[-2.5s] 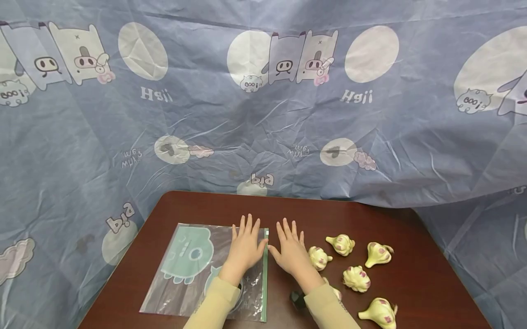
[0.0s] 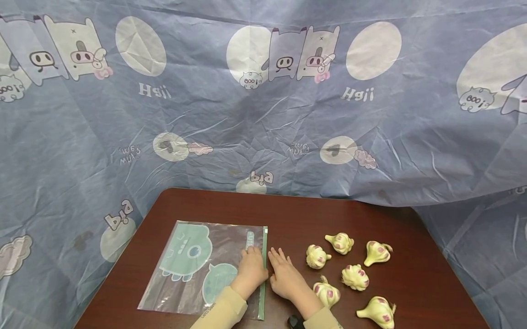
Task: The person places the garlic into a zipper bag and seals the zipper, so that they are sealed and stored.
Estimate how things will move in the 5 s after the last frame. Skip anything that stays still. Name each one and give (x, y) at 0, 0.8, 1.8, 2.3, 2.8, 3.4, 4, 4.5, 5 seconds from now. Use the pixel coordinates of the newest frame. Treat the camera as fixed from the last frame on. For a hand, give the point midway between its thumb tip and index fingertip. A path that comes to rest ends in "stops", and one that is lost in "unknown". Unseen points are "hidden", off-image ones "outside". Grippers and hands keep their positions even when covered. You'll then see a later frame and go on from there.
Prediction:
clear zipper bag with green cartoon print: (208, 269) (207, 267) (206, 264) (205, 261) (204, 256) (204, 258) (207, 260) (210, 265) (210, 264)
left hand: (269, 262) (256, 261) (233, 248) (226, 242) (226, 251) (237, 253) (243, 264) (248, 268) (248, 267)
right hand: (277, 265) (264, 265) (258, 270) (258, 269) (254, 267) (254, 260) (258, 258) (261, 255) (263, 249)

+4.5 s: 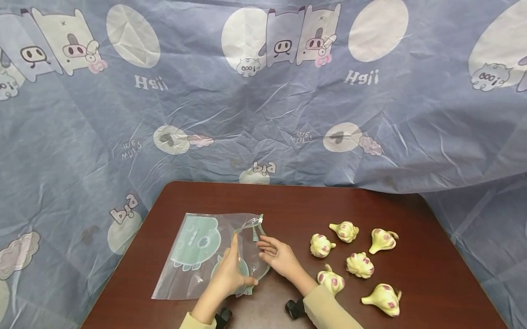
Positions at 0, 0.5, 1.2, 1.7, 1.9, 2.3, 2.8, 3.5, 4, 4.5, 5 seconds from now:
garlic bulb with purple spots: (330, 281) (330, 281) (330, 281) (330, 281) (330, 281) (330, 281) (330, 281) (333, 274) (293, 236) (261, 236) (262, 244)
right hand: (265, 246) (266, 239) (335, 233) (349, 252) (344, 260) (337, 273) (337, 278) (338, 270) (298, 236) (267, 233) (266, 242)

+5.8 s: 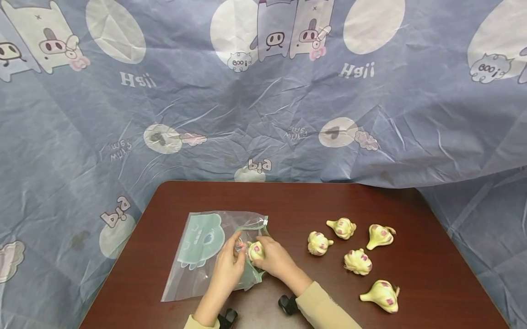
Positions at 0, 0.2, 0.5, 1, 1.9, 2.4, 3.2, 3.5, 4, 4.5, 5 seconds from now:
garlic bulb with purple spots: (383, 294) (383, 294) (383, 294) (383, 294) (383, 294) (383, 294) (383, 294) (383, 294) (383, 295) (385, 296) (394, 293)
right hand: (260, 251) (259, 249) (257, 248) (263, 241) (310, 237) (354, 249) (398, 275) (400, 282) (394, 291) (389, 293) (397, 288)

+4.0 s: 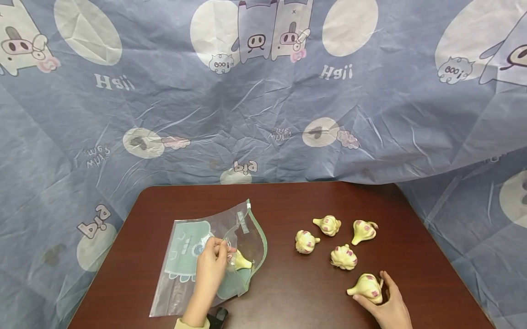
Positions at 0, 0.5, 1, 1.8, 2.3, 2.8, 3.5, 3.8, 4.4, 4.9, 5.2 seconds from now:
garlic bulb with purple spots: (368, 288) (370, 288) (378, 285) (324, 234) (279, 229) (259, 231) (249, 245) (246, 252) (244, 254) (244, 253) (242, 250)
right hand: (378, 283) (374, 285) (381, 280) (326, 229) (281, 225) (261, 228) (250, 244) (247, 252) (247, 252) (250, 250) (269, 238)

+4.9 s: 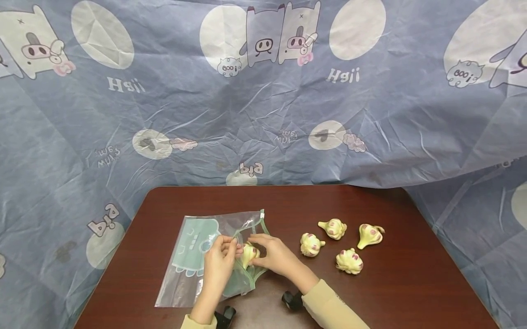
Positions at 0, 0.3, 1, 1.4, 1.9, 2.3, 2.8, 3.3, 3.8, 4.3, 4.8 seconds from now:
garlic bulb with purple spots: (349, 261) (349, 261) (349, 261) (349, 261) (349, 261) (349, 261) (349, 261) (350, 262) (352, 254) (317, 236) (268, 238)
right hand: (255, 251) (274, 240) (336, 235) (352, 245) (355, 256) (353, 261) (353, 261) (354, 261) (356, 253) (321, 235) (271, 237)

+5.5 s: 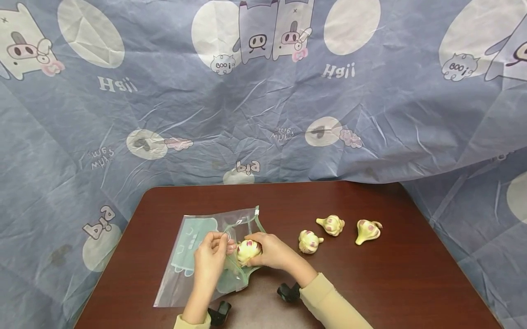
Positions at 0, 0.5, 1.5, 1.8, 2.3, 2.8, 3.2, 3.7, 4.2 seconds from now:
right hand: (252, 252) (245, 259) (254, 248) (268, 241) (307, 224) (320, 229) (316, 238) (312, 241) (312, 240)

